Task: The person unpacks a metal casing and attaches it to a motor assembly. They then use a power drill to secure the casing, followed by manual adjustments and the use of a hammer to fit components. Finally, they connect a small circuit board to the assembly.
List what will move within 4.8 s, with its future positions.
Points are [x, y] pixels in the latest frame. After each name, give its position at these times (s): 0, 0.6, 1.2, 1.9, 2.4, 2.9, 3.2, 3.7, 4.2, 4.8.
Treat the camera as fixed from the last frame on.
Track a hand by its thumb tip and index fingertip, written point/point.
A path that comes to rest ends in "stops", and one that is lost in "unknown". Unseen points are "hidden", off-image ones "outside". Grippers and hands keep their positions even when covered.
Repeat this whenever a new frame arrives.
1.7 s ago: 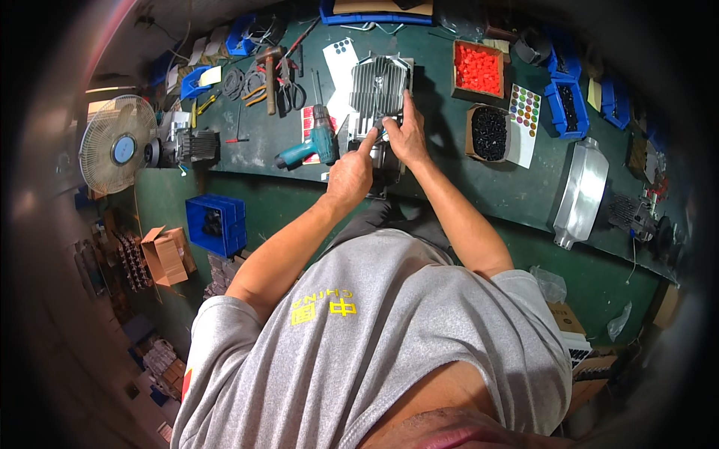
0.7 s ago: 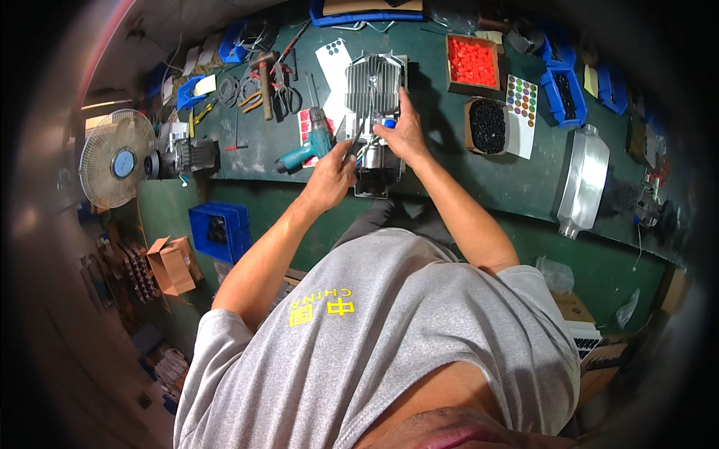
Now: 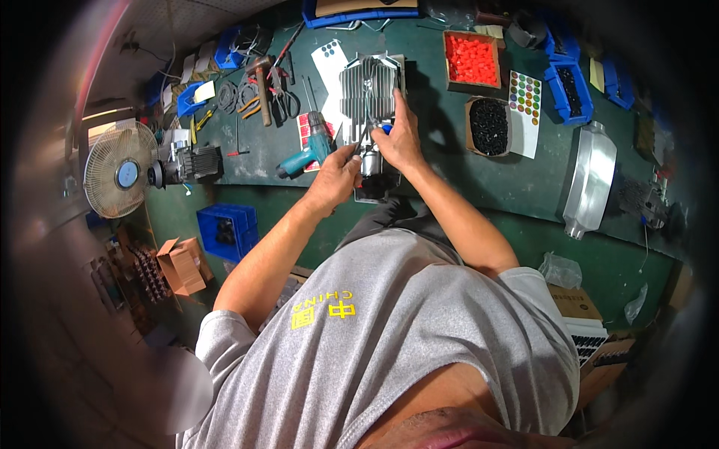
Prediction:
right hand: [378, 128]/[400, 92] [365, 140]/[367, 134] [362, 138]/[358, 151] [361, 136]/[356, 149] [366, 136]/[366, 146] [377, 138]/[388, 118] [379, 132]/[399, 103] [379, 139]/[402, 106] [378, 133]/[401, 102] [375, 134]/[400, 102]

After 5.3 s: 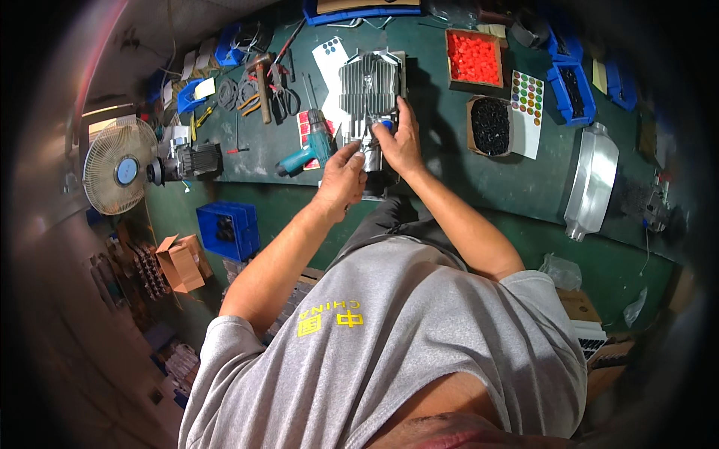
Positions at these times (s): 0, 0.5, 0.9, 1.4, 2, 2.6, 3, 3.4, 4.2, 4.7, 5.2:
long flat steel hand tool: [361, 148] [369, 147] [371, 148] [371, 141] [368, 130] [368, 132] [370, 142] [372, 143] [366, 152] [323, 146] [262, 134]
left hand: [362, 155]/[364, 147] [369, 157]/[377, 157] [367, 153]/[377, 155] [369, 153]/[375, 154] [368, 139]/[368, 148] [371, 150]/[370, 148] [376, 159]/[366, 150] [378, 161]/[366, 151] [368, 166]/[371, 167] [327, 157]/[329, 161] [265, 140]/[263, 143]
right hand: [378, 122]/[402, 97] [359, 54]/[370, 47] [360, 60]/[367, 56] [360, 56]/[367, 51] [358, 54]/[366, 52] [358, 55]/[366, 52] [356, 55]/[364, 52] [358, 55]/[366, 50] [410, 133]/[413, 122] [423, 128]/[422, 122] [469, 182]/[469, 177]

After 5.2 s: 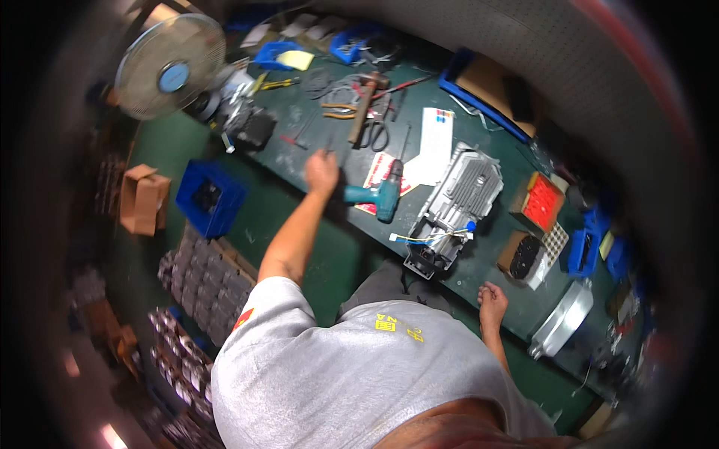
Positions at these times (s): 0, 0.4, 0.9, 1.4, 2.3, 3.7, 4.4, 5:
long flat steel hand tool: [328, 149] [295, 136] [293, 140] [390, 242] [419, 243] [433, 231] [430, 225] [422, 230]
red T-handle hex key: [298, 135] [298, 135] [289, 148] [331, 171] [462, 257] [468, 247] [474, 244] [461, 248]
left hand: [330, 157]/[323, 158] [295, 149]/[289, 145] [294, 152]/[285, 154] [407, 243]/[405, 247] [426, 256]/[423, 241] [442, 232]/[440, 216] [445, 223]/[437, 212] [427, 236]/[426, 233]
right hand: [485, 286]/[484, 281] [473, 312]/[474, 309] [466, 285]/[465, 279] [438, 245]/[425, 243] [443, 247]/[435, 251] [442, 244]/[436, 252] stops

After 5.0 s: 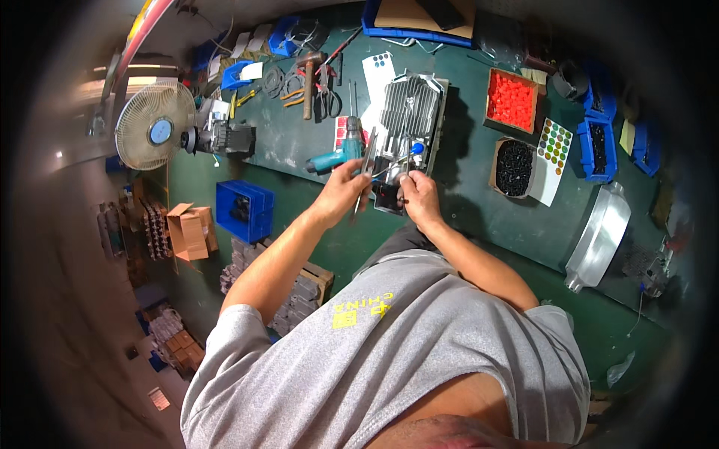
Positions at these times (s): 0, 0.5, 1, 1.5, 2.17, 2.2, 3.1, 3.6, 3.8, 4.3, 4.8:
long flat steel hand tool: [366, 168] [374, 181] [383, 164] [391, 167] [415, 179] [415, 179] [414, 174] [398, 167] [401, 157] [398, 148] [397, 148]
wooden-handled hammer: [309, 82] [309, 82] [309, 82] [309, 82] [309, 82] [309, 82] [301, 114] [346, 263] [369, 230] [358, 220] [351, 218]
left hand: [371, 172]/[375, 171] [373, 200]/[371, 185] [379, 180]/[382, 162] [392, 184]/[394, 165] [338, 130]/[331, 119] [333, 127]/[325, 114] [317, 154]/[312, 154] [354, 256]/[341, 242] [360, 249]/[350, 235] [354, 242]/[343, 229] [347, 232]/[337, 224]
right hand: [403, 177]/[403, 186] [407, 172]/[405, 174] [407, 169]/[410, 148] [405, 167]/[395, 147] [403, 155]/[403, 140] [405, 155]/[405, 141] [405, 148]/[404, 141] [398, 147]/[398, 137] stops

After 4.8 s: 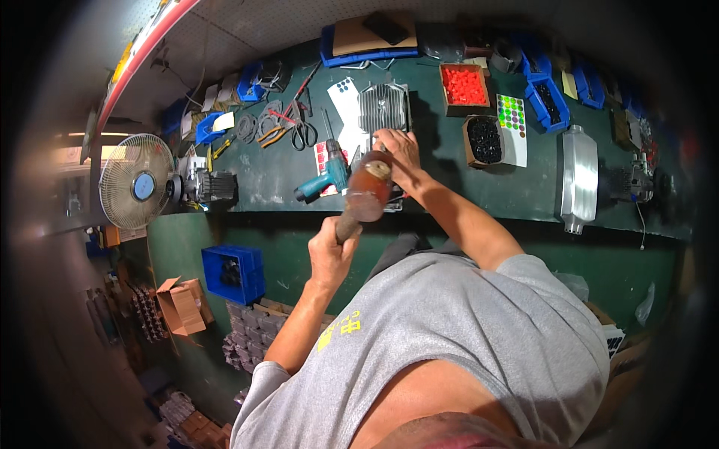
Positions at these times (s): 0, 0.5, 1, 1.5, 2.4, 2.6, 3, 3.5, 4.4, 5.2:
long flat steel hand tool: [380, 147] [411, 184] [410, 187] [450, 162] [309, 140] hidden hidden hidden hidden hidden
wooden-handled hammer: [358, 208] [295, 171] [293, 155] [294, 161] stops
small circuit board with black cable: hidden hidden hidden hidden hidden hidden [582, 345] [582, 345] [578, 342] [638, 341]
left hand: [356, 228]/[344, 223] [309, 188]/[308, 199] [317, 166]/[307, 156] [417, 174]/[420, 162] [319, 137]/[321, 138] [306, 161]/[308, 151] [302, 79]/[296, 80] [536, 158]/[538, 156] [543, 261]/[538, 258] [618, 330]/[624, 305]
right hand: [377, 146]/[378, 138] [391, 159]/[387, 149] [403, 159]/[399, 147] [420, 129]/[426, 117] [493, 199]/[490, 187] [511, 255]/[512, 248] [447, 340]/[445, 339] [477, 332]/[479, 330] [570, 331]/[567, 334] [617, 327]/[621, 331]

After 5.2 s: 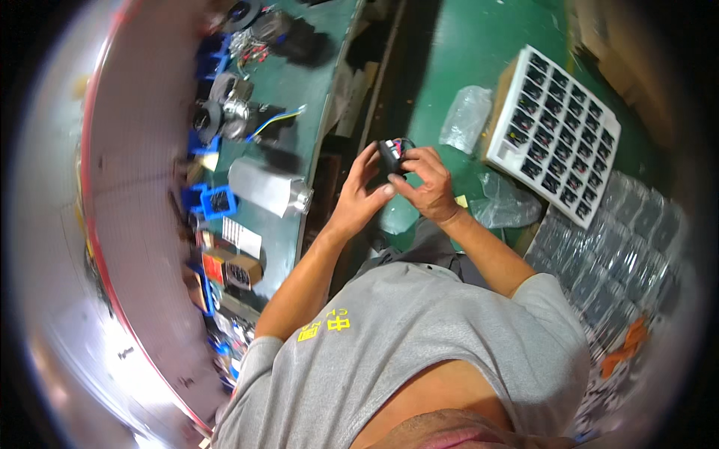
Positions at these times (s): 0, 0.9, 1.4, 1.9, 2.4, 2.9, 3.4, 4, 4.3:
small circuit board with black cable: [393, 157] [263, 355] [252, 373] [241, 374] [238, 387] [243, 394] stops
left hand: [390, 187]/[373, 150] [276, 338]/[271, 319] [251, 345]/[247, 342] [248, 347]/[240, 347] [244, 358]/[238, 360] [236, 362]/[231, 366] stops
right hand: [398, 176]/[406, 167] [256, 307]/[255, 302] [245, 344]/[244, 339] [238, 350]/[239, 342] [233, 364]/[238, 358] [229, 371]/[237, 374] [233, 379]/[243, 378] [227, 377]/[236, 377] [227, 376]/[236, 377]

